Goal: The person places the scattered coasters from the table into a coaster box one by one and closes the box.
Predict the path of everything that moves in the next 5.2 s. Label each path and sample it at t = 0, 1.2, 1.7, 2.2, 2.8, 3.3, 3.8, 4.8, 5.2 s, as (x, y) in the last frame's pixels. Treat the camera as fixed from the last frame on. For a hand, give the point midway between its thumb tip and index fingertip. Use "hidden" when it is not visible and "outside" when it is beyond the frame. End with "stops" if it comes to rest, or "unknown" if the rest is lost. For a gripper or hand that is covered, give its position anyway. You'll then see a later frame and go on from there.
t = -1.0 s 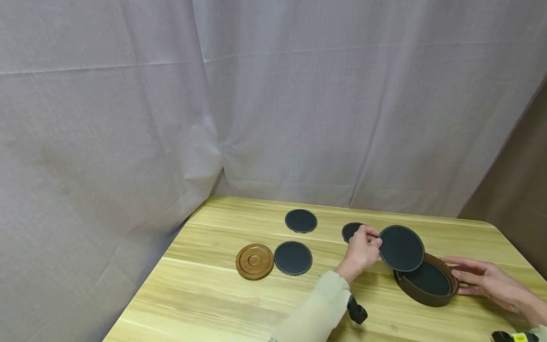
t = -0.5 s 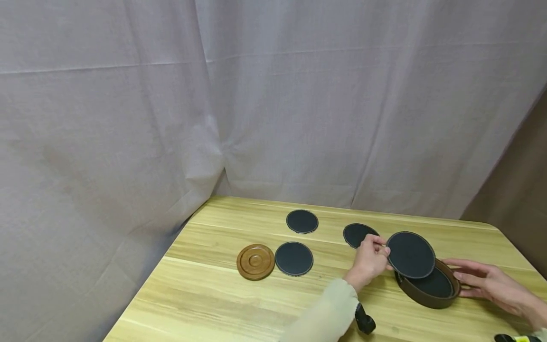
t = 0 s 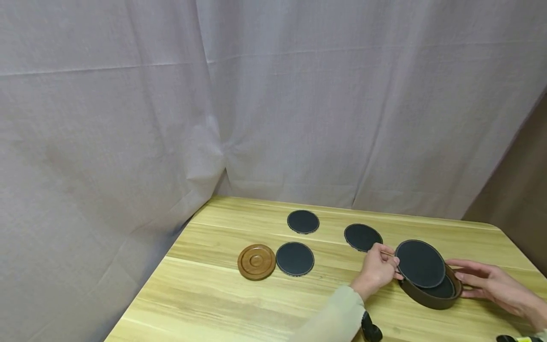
black round coaster: (420, 263) (428, 277) stops
black round coaster: (363, 237) (363, 237) (363, 237) (363, 237) (363, 237) (365, 238) (366, 239) (373, 246) (374, 245)
left hand: (404, 255) (412, 272) (395, 258) (376, 242) (366, 233) (360, 234) (360, 239) (359, 241) (367, 243)

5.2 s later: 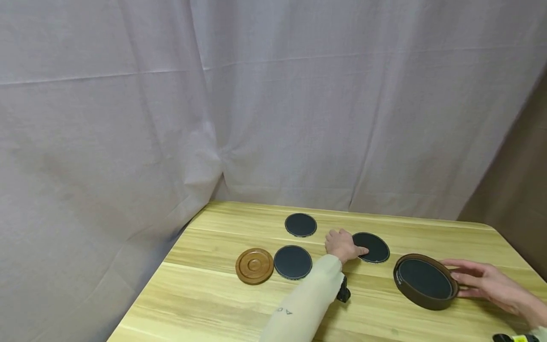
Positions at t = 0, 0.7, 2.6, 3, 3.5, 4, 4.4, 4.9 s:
black round coaster: (370, 247) (373, 245) (374, 244) (382, 245) (393, 250) (407, 259) (413, 264) (421, 270)
left hand: (364, 245) (366, 242) (363, 234) (371, 236) (381, 240) (394, 248) (401, 253) (408, 259)

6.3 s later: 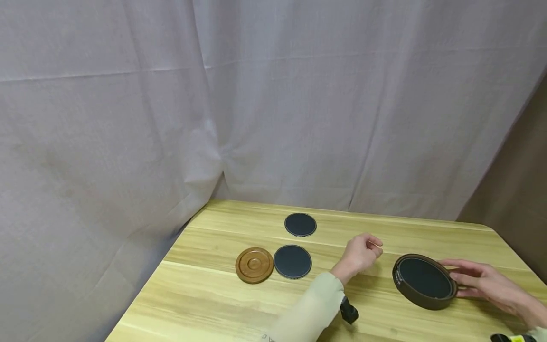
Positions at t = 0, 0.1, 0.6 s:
left hand: (389, 247) (383, 244) (357, 230)

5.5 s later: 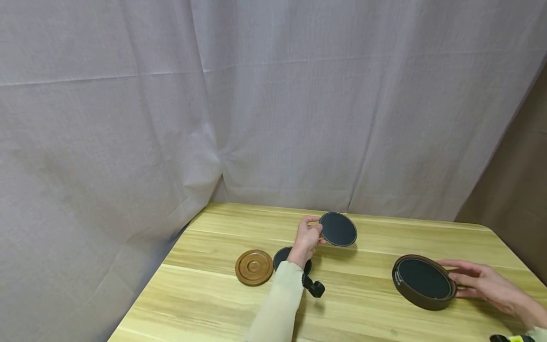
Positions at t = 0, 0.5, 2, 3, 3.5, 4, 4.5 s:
black round coaster: hidden (352, 234) (401, 264) (423, 274) stops

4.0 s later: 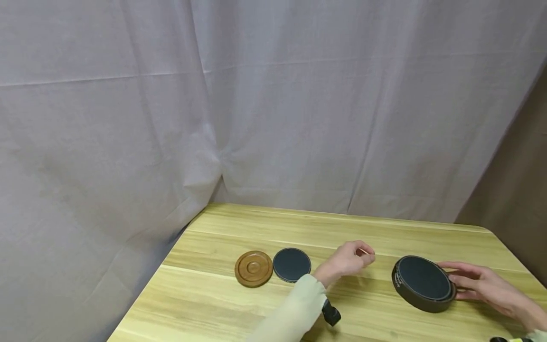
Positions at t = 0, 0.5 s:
left hand: (382, 255) (356, 248)

